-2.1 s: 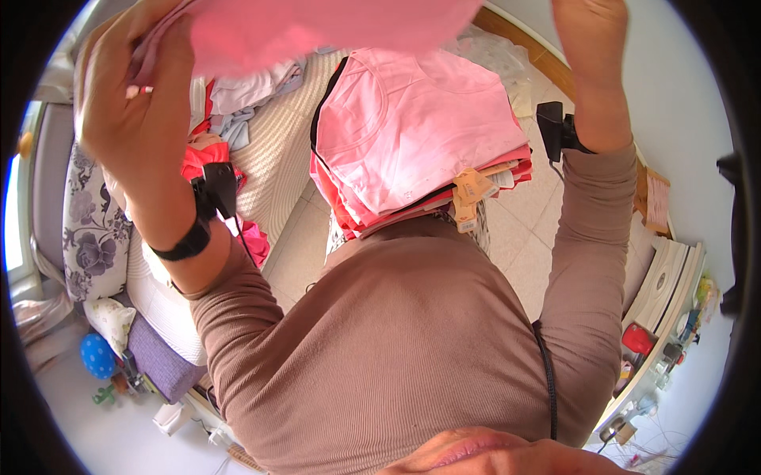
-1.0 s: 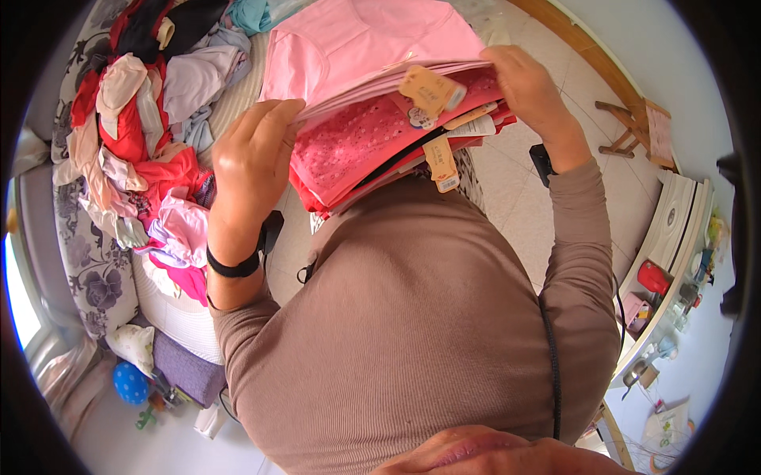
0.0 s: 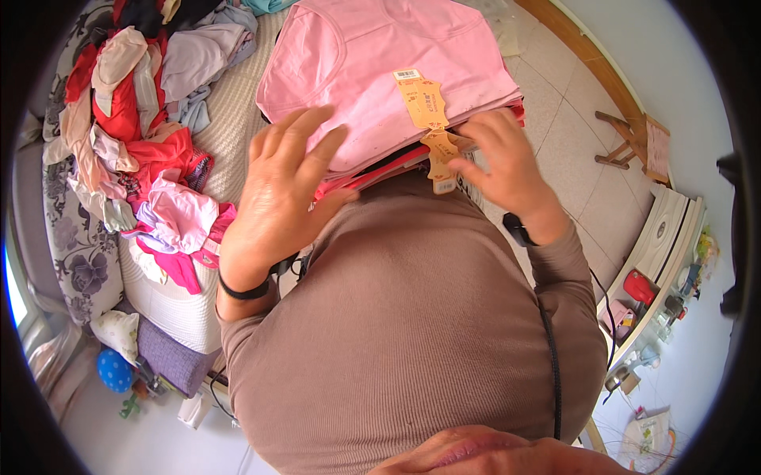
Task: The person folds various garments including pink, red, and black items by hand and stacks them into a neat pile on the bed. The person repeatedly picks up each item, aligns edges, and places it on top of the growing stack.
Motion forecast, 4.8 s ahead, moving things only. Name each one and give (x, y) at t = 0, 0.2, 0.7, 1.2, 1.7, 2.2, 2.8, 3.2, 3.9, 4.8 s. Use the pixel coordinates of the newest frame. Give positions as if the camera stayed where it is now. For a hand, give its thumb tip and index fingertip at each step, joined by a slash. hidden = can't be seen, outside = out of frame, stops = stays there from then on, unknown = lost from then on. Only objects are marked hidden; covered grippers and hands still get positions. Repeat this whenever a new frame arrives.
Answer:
light pink panties with orange tag: (383, 71) (383, 71) (376, 67) (379, 47) (378, 32) (380, 61) (392, 37) (383, 29) (371, 39) (314, 12)
stack of folded pink and red panties: (386, 101) (386, 101) (386, 101) (386, 101) (386, 101) (386, 101) (409, 106) (405, 106) (395, 108) (392, 103)
left hand: (341, 190)/(351, 132) (390, 167)/(413, 129) (367, 138)/(368, 123) (348, 86)/(345, 85) (348, 79)/(346, 72) (413, 140)/(419, 101) (403, 104)/(406, 76) (401, 91)/(401, 74) (405, 111)/(406, 65) (364, 59)/(366, 13)
right hand: (471, 151)/(472, 132) (458, 157)/(461, 139) (483, 141)/(478, 133) (475, 133)/(469, 123) (410, 102)/(405, 81) (487, 146)/(476, 134) (448, 157)/(438, 136) (424, 165)/(406, 151) (463, 115)/(459, 82) (402, 126)/(410, 104)

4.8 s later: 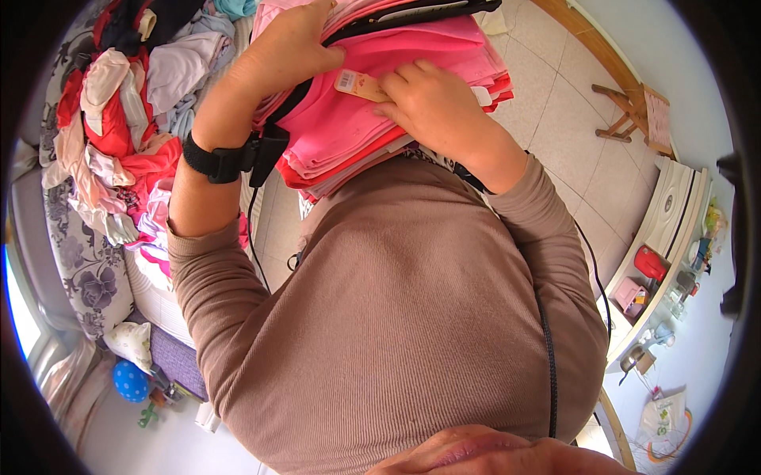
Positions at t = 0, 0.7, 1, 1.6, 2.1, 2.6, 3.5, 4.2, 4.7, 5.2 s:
light pink panties with orange tag: (279, 9) (345, 30) (355, 29) (332, 12) (302, 8) (283, 17) (366, 46) stops
stack of folded pink and red panties: (369, 89) (378, 88) (378, 85) (379, 91) (379, 91) (373, 92) (371, 73) stops
light pink panties with yellow tag: (155, 214) (155, 214) (155, 214) (155, 214) (155, 214) (155, 214) (155, 214) (155, 214) (191, 207) (154, 212)
left hand: (334, 48)/(333, 3) (394, 109)/(390, 47) (400, 105)/(402, 47) (375, 75)/(361, 49) (365, 59)/(358, 22) (356, 51)/(346, 16) (392, 121)/(409, 83) (301, 181)/(297, 148) (192, 237)/(189, 246) (119, 236)/(120, 231)
right hand: (381, 111)/(387, 88) (455, 95)/(440, 80) (476, 112)/(467, 92) (481, 77)/(470, 75) (480, 72)/(468, 72) (465, 84)/(462, 71) (533, 47)/(533, 32) (464, 72)/(449, 52) (473, 46)/(460, 34) (391, 69)/(371, 48)

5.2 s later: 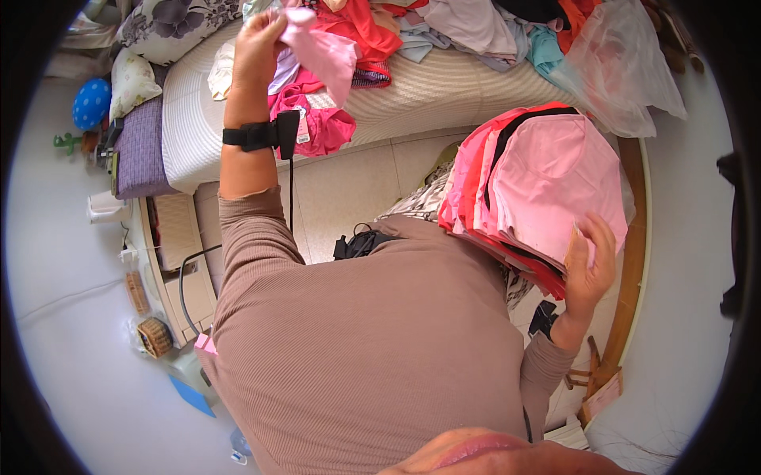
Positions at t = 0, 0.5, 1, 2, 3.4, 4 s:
light pink panties with yellow tag: (321, 50) (563, 123) (585, 193) (598, 180) (562, 186) (551, 185)
left hand: (280, 17)/(285, 17) (527, 81)/(521, 7) (555, 171)/(580, 139) (528, 199)/(549, 184) (496, 243)/(523, 229) (485, 228)/(514, 205)
right hand: (577, 239)/(586, 220) (498, 207)/(517, 158) (634, 241)/(623, 224) (669, 232)/(676, 213) (589, 250)/(608, 229) (561, 259)/(574, 230)

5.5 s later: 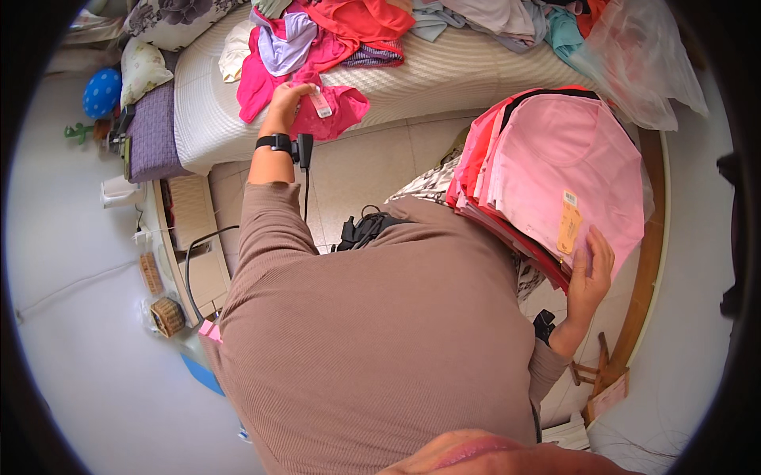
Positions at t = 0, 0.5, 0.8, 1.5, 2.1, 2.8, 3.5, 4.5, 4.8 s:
hot pink dotted panties: (329, 110) (441, 32) (453, 29) outside (590, 181) (684, 200) (612, 198) (573, 178) (573, 178)
left hand: (315, 84)/(310, 83) (368, 21)/(350, 4) (434, 63)/(441, 46) unknown
right hand: (582, 250)/(590, 234) (579, 234)/(587, 218) (579, 240)/(583, 225) (589, 243)/(601, 227) (576, 258)/(590, 249) (711, 298)/(721, 287) (623, 282)/(630, 272) (611, 301)/(626, 279) (604, 270)/(616, 250)

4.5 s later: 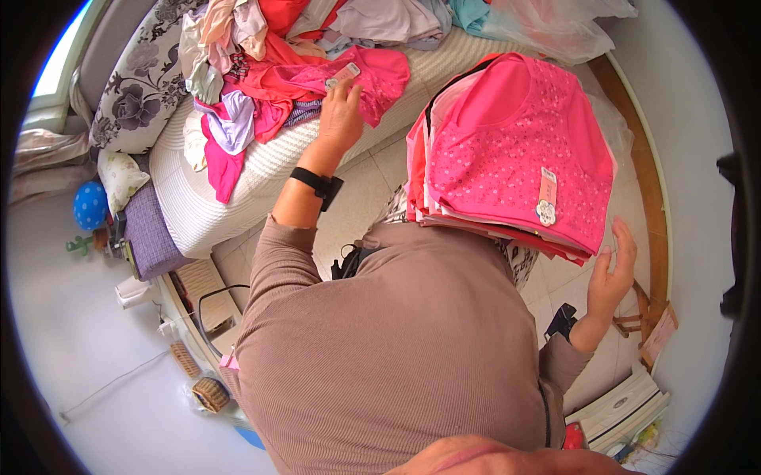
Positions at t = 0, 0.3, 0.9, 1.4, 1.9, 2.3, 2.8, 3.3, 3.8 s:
hot pink dotted panties: (363, 77) (365, 76) (452, 132) (448, 120) (588, 88) (528, 156) (522, 149) stops
coral red patterned panties: (274, 81) (274, 81) (274, 81) (274, 81) (274, 81) (274, 81) (274, 81) (274, 81) (283, 55)
left hand: (358, 109)/(366, 86) (355, 90)/(359, 80) (492, 188)/(520, 155) (362, 103)/(356, 83) (443, 63)/(469, 47) (435, 205)/(455, 202) (517, 184)/(540, 138) (411, 94)/(406, 72) (336, 49)/(334, 48)
right hand: (611, 250)/(617, 222) (587, 223)/(591, 199) (531, 200)/(533, 160) (610, 135)/(599, 103) (706, 203)/(712, 174) (596, 255)/(592, 223) (580, 191)/(588, 151) (556, 195)/(560, 166) (559, 193)/(562, 167)

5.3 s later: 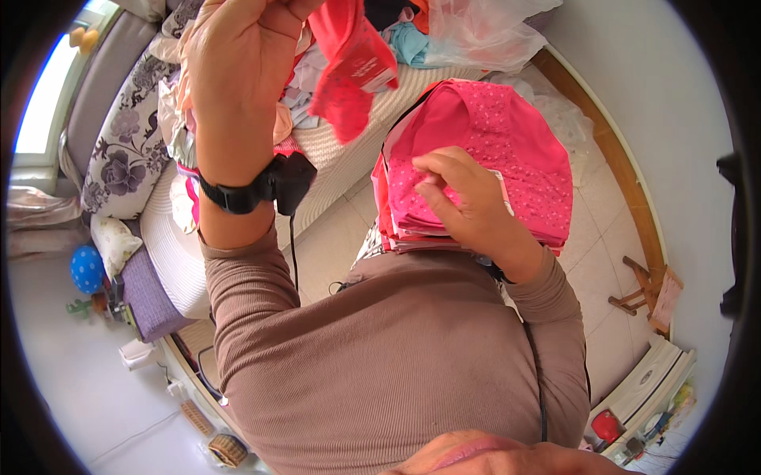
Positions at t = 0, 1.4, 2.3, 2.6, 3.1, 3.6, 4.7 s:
coral red patterned panties: (351, 65) (425, 78) (449, 76) (437, 73) (496, 130) (486, 150) (484, 154)
right hand: (423, 191)/(423, 157) (467, 112)/(483, 80) (472, 131)/(502, 92) (564, 76)/(565, 61) (613, 194)/(611, 179) (558, 219)/(556, 203) (545, 209)/(537, 189)

